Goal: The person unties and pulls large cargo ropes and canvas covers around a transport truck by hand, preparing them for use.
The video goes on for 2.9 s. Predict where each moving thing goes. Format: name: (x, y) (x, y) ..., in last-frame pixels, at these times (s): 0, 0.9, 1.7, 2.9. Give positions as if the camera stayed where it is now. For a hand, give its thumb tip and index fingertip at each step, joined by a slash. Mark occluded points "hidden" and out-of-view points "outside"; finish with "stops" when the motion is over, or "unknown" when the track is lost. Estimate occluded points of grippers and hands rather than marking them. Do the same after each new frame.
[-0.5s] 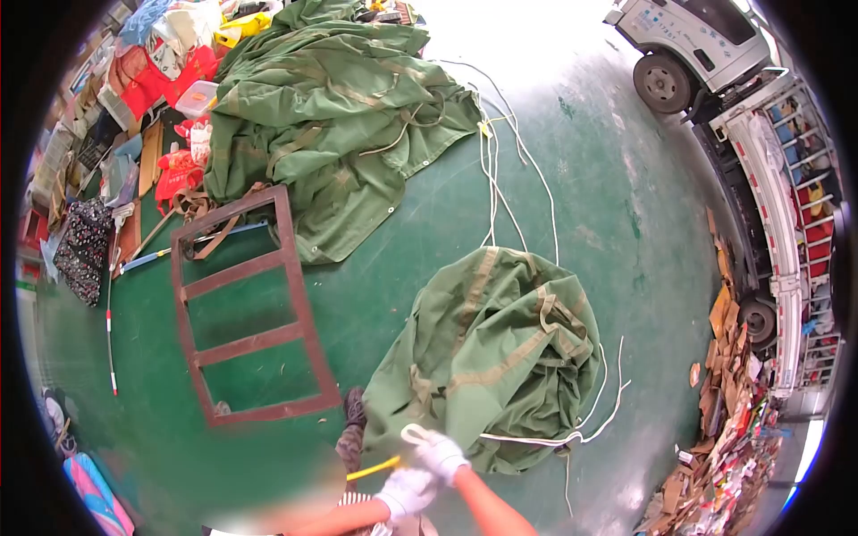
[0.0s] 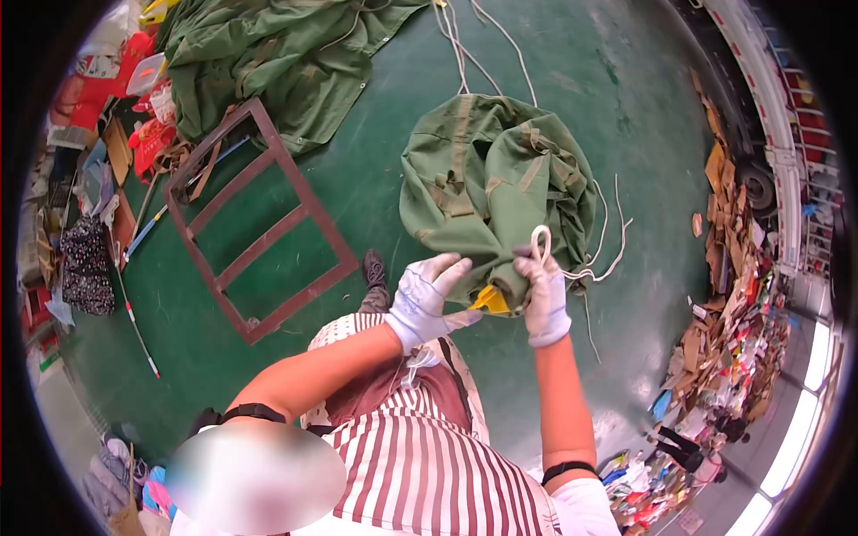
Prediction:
green canvas cover with tan straps: (496, 194) (604, 353) (589, 300) (590, 282)
white looped rope: (570, 273) (652, 384) (606, 369) (535, 418)
yellow plastic tag tie: (489, 300) (576, 423) (497, 436) (597, 355)
left hand: (473, 313)/(467, 264) (591, 391)/(591, 384) (501, 397)/(509, 383) (592, 337)/(587, 339)
right hand: (525, 264)/(522, 252) (648, 357)/(656, 346) (526, 428)/(535, 415) outside

